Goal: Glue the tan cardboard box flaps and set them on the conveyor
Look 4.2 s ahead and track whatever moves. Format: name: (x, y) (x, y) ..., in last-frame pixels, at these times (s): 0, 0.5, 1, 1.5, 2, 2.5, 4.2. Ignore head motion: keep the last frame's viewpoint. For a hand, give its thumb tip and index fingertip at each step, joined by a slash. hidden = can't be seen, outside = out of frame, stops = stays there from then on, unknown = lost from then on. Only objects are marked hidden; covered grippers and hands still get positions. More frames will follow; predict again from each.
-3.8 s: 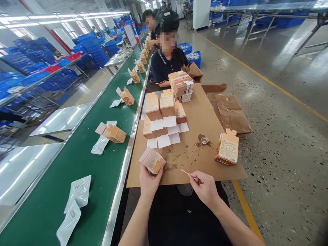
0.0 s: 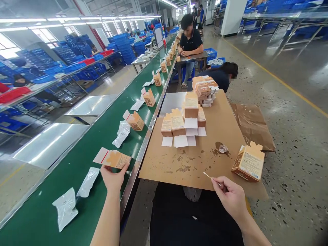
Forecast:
cotton swab: (208, 176) (218, 168) (224, 149) (191, 173) (187, 177) (196, 182) (228, 169)
tan cardboard box: (177, 120) (177, 120) (170, 127) (167, 153) (168, 157) (171, 164) (138, 115)
tan cardboard box: (191, 105) (191, 105) (191, 105) (191, 105) (191, 105) (191, 105) (177, 106)
right hand: (212, 180)/(212, 186) (224, 170)/(222, 177) (228, 151)/(227, 156) (196, 175)/(194, 179) (190, 178)/(188, 185) (198, 183)/(196, 193) (233, 174)/(227, 178)

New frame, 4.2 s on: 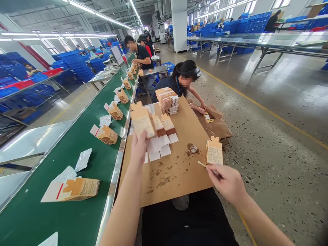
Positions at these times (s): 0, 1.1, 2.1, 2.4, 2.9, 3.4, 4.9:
cotton swab: (203, 165) (169, 188) (187, 182) (182, 182) (200, 184) (197, 184) (180, 189)
tan cardboard box: (142, 121) (142, 176) (76, 203) (78, 197) (99, 144) stops
tan cardboard box: (139, 141) (139, 141) (139, 141) (139, 141) (139, 141) hidden (144, 179)
left hand: (147, 129)/(145, 124) (154, 182)/(142, 177) (108, 192)/(81, 205) (106, 193)/(85, 201) (97, 191)/(62, 204) unknown
right hand: (208, 168)/(205, 173) (173, 188)/(173, 197) (191, 184)/(192, 193) (186, 184)/(187, 192) (203, 186)/(204, 193) (202, 185)/(202, 195) (183, 189)/(186, 201)

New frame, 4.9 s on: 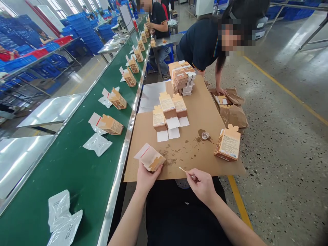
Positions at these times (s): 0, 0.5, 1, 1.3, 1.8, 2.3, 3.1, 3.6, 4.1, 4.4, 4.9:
cotton swab: (184, 171) (189, 170) (190, 169) (197, 170) (172, 165) (179, 161) (193, 168) (195, 173) (201, 173) (206, 137) (199, 145)
tan cardboard box: (152, 159) (88, 166) (105, 100) stops
tan cardboard box: (159, 119) (159, 119) (159, 119) (148, 127) (151, 146) (157, 152) (75, 186) (102, 111) stops
tan cardboard box: (167, 105) (167, 105) (167, 105) (167, 105) (167, 105) (167, 105) (167, 105) (167, 105) (164, 105) (148, 132) (146, 153)
left hand: (159, 164)/(148, 158) (112, 165)/(86, 171) (158, 120)/(155, 123) (151, 132)/(151, 132) (161, 153)/(153, 147) (167, 160)/(153, 151) (111, 176)/(87, 188) (120, 155)/(113, 157) (163, 105)/(161, 103) (150, 138)/(150, 131) (155, 158)/(149, 152)
right hand: (187, 172)/(189, 182) (194, 171)/(195, 180) (193, 171)/(192, 178) (200, 172)/(199, 179) (175, 167)/(174, 173) (182, 165)/(182, 171) (196, 170)/(197, 176) (198, 173)/(200, 181) (207, 174)/(204, 181) (212, 139)/(211, 146) (203, 148)/(200, 152)

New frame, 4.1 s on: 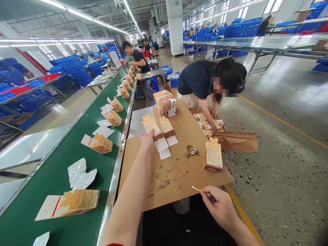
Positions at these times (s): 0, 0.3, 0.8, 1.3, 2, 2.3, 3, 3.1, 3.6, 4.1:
cotton swab: (197, 190) (196, 151) (191, 160) (171, 188) (184, 191) (187, 188) (196, 187) (198, 188) (199, 187) (174, 184)
tan cardboard box: (152, 128) (139, 156) (139, 178) (141, 176) (137, 184) (74, 201) (81, 186) stops
tan cardboard box: hidden (159, 136) (159, 136) (159, 136) (159, 136) (159, 136) (159, 136) (159, 136) (155, 145) (156, 163)
left hand: (153, 127)/(151, 126) (142, 161)/(142, 155) (149, 184)/(142, 177) (154, 180)/(143, 177) (153, 187)/(136, 187) (112, 191)/(87, 202) unknown
right hand: (203, 189)/(202, 199) (201, 152)/(202, 159) (194, 163)/(193, 168) (174, 187)/(176, 198) (186, 192)/(189, 202) (189, 189)/(192, 198) (199, 188)/(200, 196) (202, 188)/(202, 197) (202, 189)/(203, 198) (176, 184)/(177, 193)

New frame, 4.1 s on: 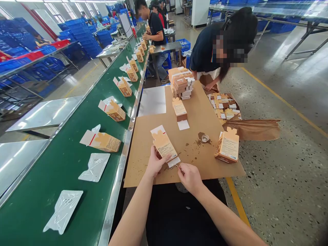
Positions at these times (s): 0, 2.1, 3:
cotton swab: (178, 166) (199, 180) (176, 164)
tan cardboard box: (164, 145) (93, 162) (93, 162)
tan cardboard box: (179, 109) (177, 109) (166, 145)
left hand: (171, 154)/(161, 145) (179, 107)/(173, 108) (174, 155)/(162, 145)
right hand: (180, 167)/(180, 174) (203, 183)/(201, 193) (179, 165)/(180, 173)

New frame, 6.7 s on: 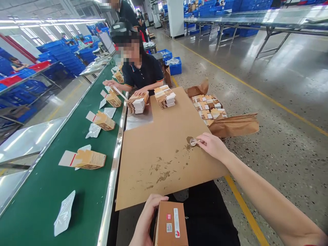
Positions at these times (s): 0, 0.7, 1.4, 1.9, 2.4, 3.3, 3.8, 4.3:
tan cardboard box: (171, 224) (170, 206) (164, 209) (166, 209) (166, 207) (160, 213) (157, 214) (158, 218)
left hand: (176, 239)/(168, 201) (181, 207)/(174, 188) (173, 205)/(169, 189) (170, 201)/(168, 183) (170, 200)/(171, 184) (164, 210)/(164, 208) (160, 212)/(161, 216) (167, 216)/(168, 216)
right hand: (197, 140)/(196, 142) (188, 208)/(175, 194) (184, 206)/(174, 206) (181, 201)/(173, 202) (175, 201)/(173, 199) (173, 226)/(169, 203) (172, 222)/(172, 210) (171, 223)/(182, 219)

